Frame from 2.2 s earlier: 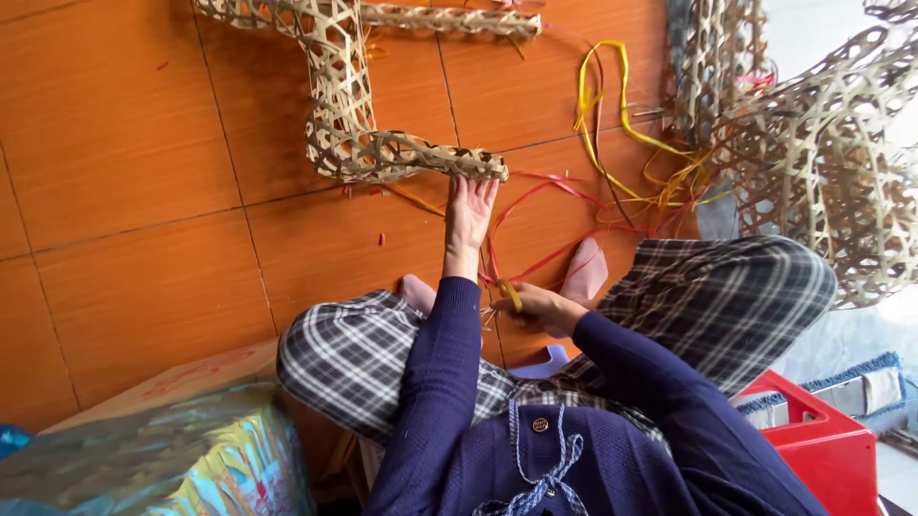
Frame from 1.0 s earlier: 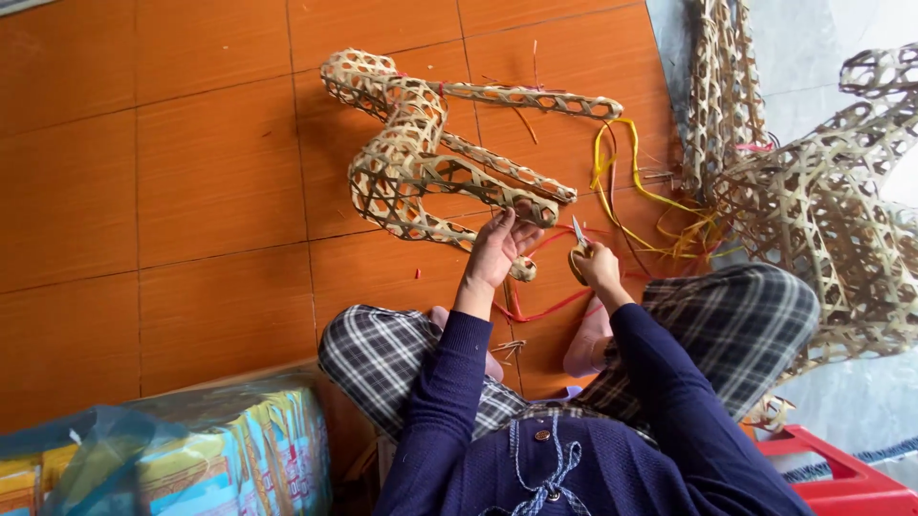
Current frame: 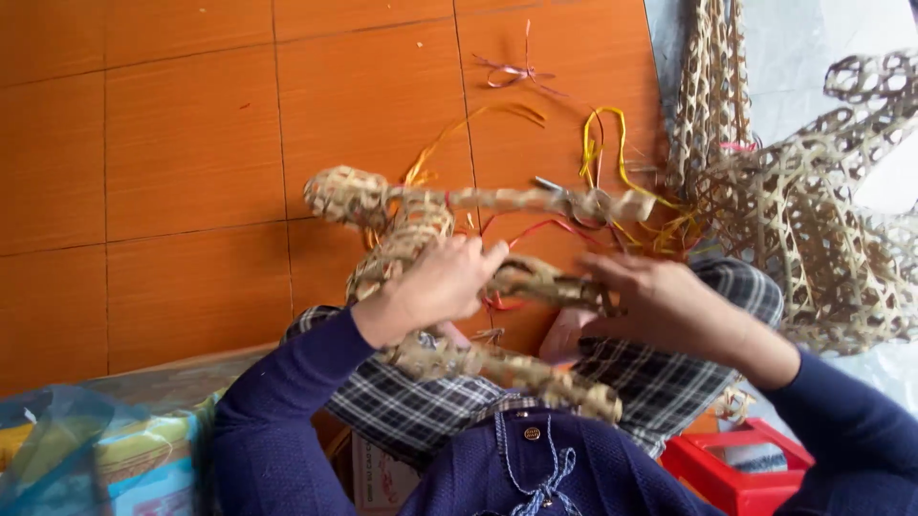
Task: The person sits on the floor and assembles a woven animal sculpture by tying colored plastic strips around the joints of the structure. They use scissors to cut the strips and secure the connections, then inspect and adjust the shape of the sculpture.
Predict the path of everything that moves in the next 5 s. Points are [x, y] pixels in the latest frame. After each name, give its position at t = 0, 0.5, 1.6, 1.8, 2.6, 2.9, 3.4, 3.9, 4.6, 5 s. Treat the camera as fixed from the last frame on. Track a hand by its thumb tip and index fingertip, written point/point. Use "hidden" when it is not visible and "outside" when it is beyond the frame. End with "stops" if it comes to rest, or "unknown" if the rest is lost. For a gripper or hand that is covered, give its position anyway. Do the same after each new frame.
woven bamboo animal sculpture: [409, 258] [398, 260] [414, 253] [413, 250] [395, 218] [384, 174] [422, 75] [443, 137] [458, 135] [453, 128]
left hand: [462, 291]/[499, 249] [467, 321]/[485, 302] [474, 334]/[499, 308] [471, 333]/[495, 309] [398, 141]/[378, 69] [406, 249]/[383, 249] [390, 172]/[354, 154] [424, 206]/[393, 192] [433, 206]/[393, 187] [434, 212]/[396, 192]
right hand: [584, 333]/[577, 258] [588, 378]/[564, 334] [621, 393]/[629, 369] [617, 392]/[630, 367] [576, 272]/[545, 246] [547, 269]/[529, 226] [569, 204]/[591, 179] [520, 199]/[529, 179] [531, 182]/[544, 165] [524, 185]/[539, 174]

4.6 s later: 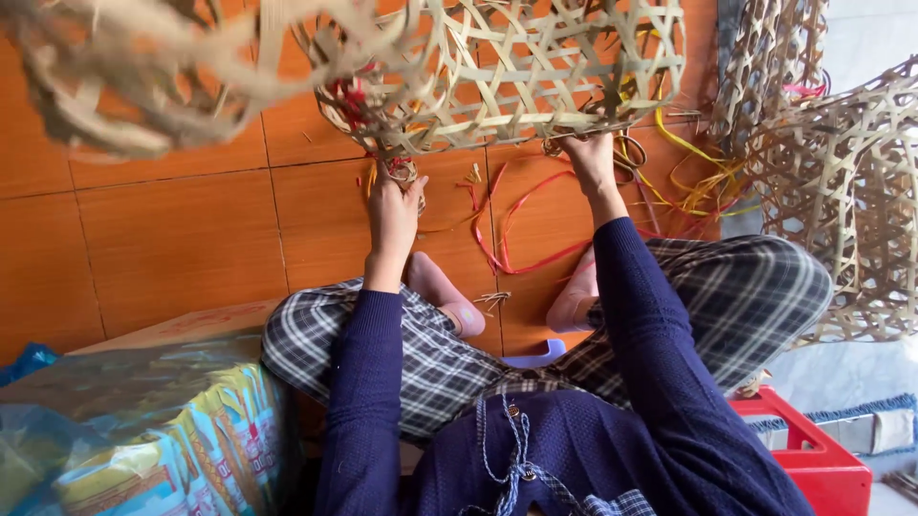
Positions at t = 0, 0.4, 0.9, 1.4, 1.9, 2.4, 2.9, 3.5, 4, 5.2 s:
woven bamboo animal sculpture: [459, 72] [453, 62] [444, 63] [440, 85] [431, 99] [480, 75] [485, 39] [456, 33] [470, 38] [124, 33]
left hand: [428, 167]/[379, 143] [430, 173]/[383, 147] [423, 177]/[388, 154] [406, 184]/[370, 148] [366, 180]/[328, 149] [449, 167]/[418, 141] [441, 160]/[415, 133] [431, 160]/[408, 125] [429, 161]/[414, 125] [288, 150]/[238, 126]
right hand: [548, 131]/[565, 109] [539, 133]/[558, 118] [551, 125]/[565, 107] [524, 171]/[534, 160] [375, 182]/[417, 126] [511, 143]/[510, 101] [520, 132]/[538, 95] [507, 151]/[517, 109] [526, 137]/[509, 127] [419, 218]/[401, 181]

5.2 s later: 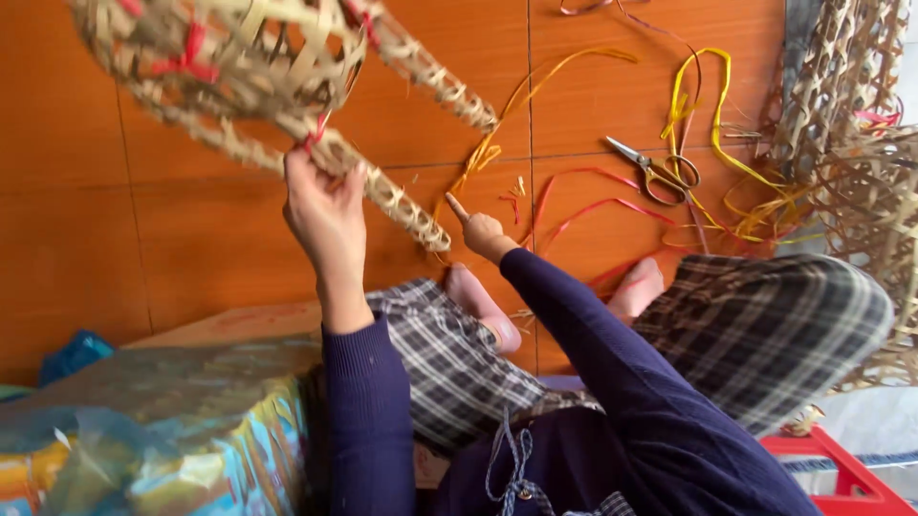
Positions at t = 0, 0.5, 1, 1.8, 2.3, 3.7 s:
woven bamboo animal sculpture: [237, 57] [192, 59] [349, 85] [362, 99] stops
bunch of yellow-orange plastic strips: [478, 158] [543, 126] [772, 134] [614, 145] [594, 170] [717, 157]
left hand: [362, 169]/[319, 144] [346, 138]/[291, 130] [453, 167]/[424, 166] [621, 181]/[620, 184] [595, 188]/[598, 188] [623, 258]/[626, 269]
right hand: [462, 234]/[448, 196] [551, 162]/[550, 161] [807, 155]/[803, 101] [612, 194]/[620, 186] [599, 199]/[596, 192] [825, 105]/[796, 129]

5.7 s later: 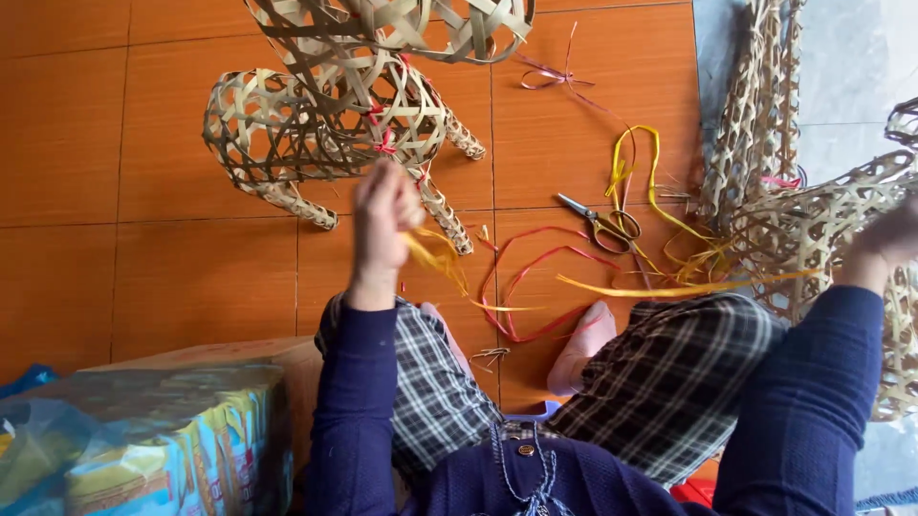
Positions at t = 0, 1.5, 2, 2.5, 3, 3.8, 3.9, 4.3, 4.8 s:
bunch of yellow-orange plastic strips: [438, 258] [632, 151] [618, 141] [578, 147] [585, 162] [595, 163] [599, 161] [582, 171] [599, 147]
left hand: [396, 161]/[399, 186] [496, 166]/[477, 173] [533, 201]/[533, 204] [519, 186]/[521, 186] [533, 193]/[539, 187] [536, 192]/[541, 180] [540, 189]/[537, 167] [555, 197]/[551, 191] [503, 162]/[504, 161]
right hand: [911, 187]/[914, 185] [726, 97]/[718, 126] [672, 125]/[684, 84] [578, 184]/[580, 162] [555, 188]/[556, 184] [573, 187]/[571, 178] [574, 188]/[570, 182] [562, 201]/[559, 196] [599, 177]/[592, 171]

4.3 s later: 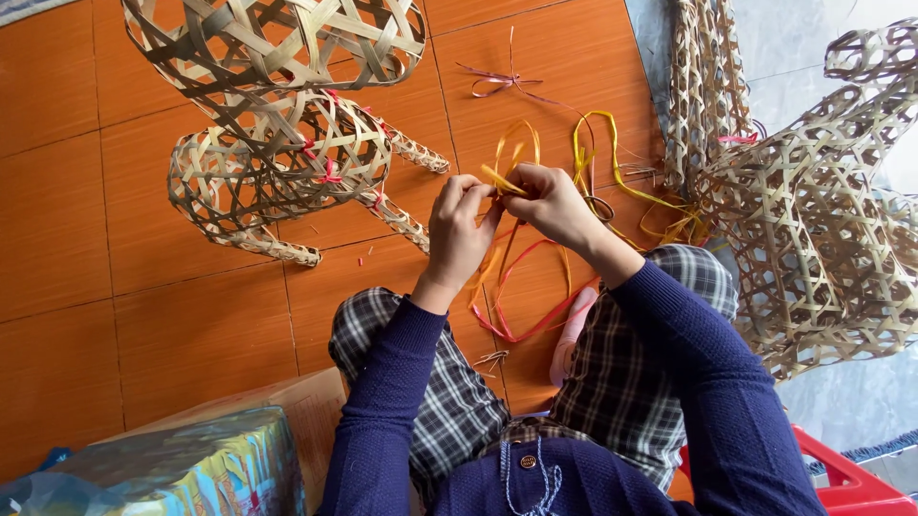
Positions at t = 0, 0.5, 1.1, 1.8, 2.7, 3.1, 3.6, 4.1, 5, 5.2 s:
woven bamboo animal sculpture: [290, 149] [290, 149] [290, 149] [290, 149] [318, 155] [336, 157] [323, 156] [332, 150] stops
bunch of yellow-orange plastic strips: [508, 172] [526, 147] [801, 122] [779, 204] stops
single yellow-orange plastic strip: hidden [420, 165] [407, 324] [428, 221] [419, 241] [413, 244] [404, 220] [387, 168] [374, 178] [370, 190]
left hand: [499, 200]/[493, 196] [439, 177]/[442, 176] [347, 240]/[349, 242] [411, 218]/[412, 217] [358, 177]/[377, 184] [363, 177]/[362, 169] [358, 172]/[367, 161] [348, 180]/[359, 158] [347, 184]/[349, 185] [364, 206]/[365, 210]
right hand: [510, 202]/[506, 198] [542, 173]/[535, 169] [784, 150]/[810, 115] [442, 226]/[443, 218] [425, 242]/[420, 237] [419, 243]/[417, 238] [426, 226]/[419, 221] [398, 175]/[393, 172] [397, 189]/[386, 166] [402, 186]/[389, 167]

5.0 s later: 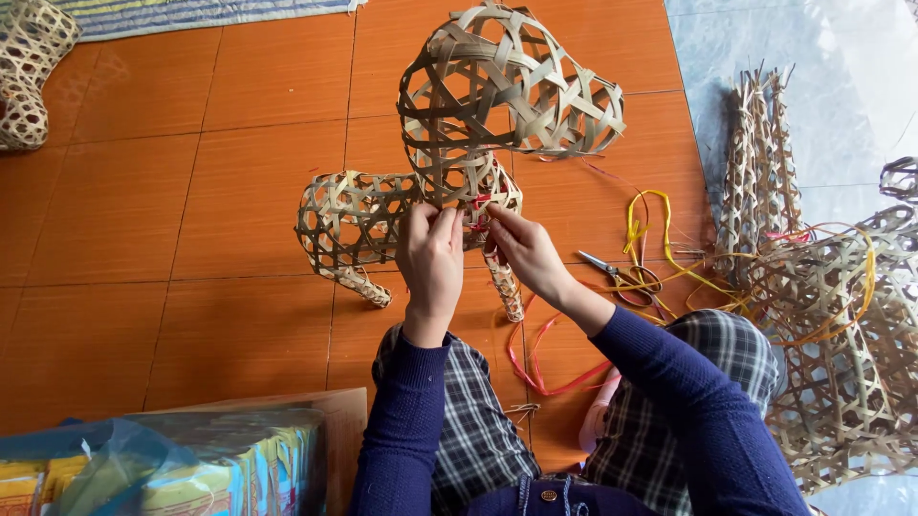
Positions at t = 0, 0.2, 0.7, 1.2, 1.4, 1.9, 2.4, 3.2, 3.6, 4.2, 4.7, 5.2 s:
single yellow-orange plastic strip: [476, 212] [472, 221] [493, 230] [478, 262] [457, 285] [481, 263] [445, 260] [480, 278] [510, 257] [619, 274] [636, 308] [505, 209]
left hand: [457, 212]/[457, 214] [470, 233]/[470, 237] [488, 239]/[489, 238] [485, 236]/[489, 238] [492, 241]/[487, 239] [479, 222]/[484, 227] [459, 234]/[459, 247] [483, 222]/[486, 227] [483, 226]/[487, 220] [483, 230]/[488, 220] [471, 232]/[469, 218] [475, 236]/[477, 240]
right hand: [491, 225]/[483, 204] [495, 224]/[487, 206] [489, 256]/[488, 257] [499, 230]/[496, 234] [495, 237]/[497, 237] [492, 219]/[481, 212] [509, 217]/[511, 221] [503, 217]/[497, 222] [498, 236]/[500, 236] [494, 230]/[488, 223] [492, 242]/[480, 231] [512, 203]/[517, 191]

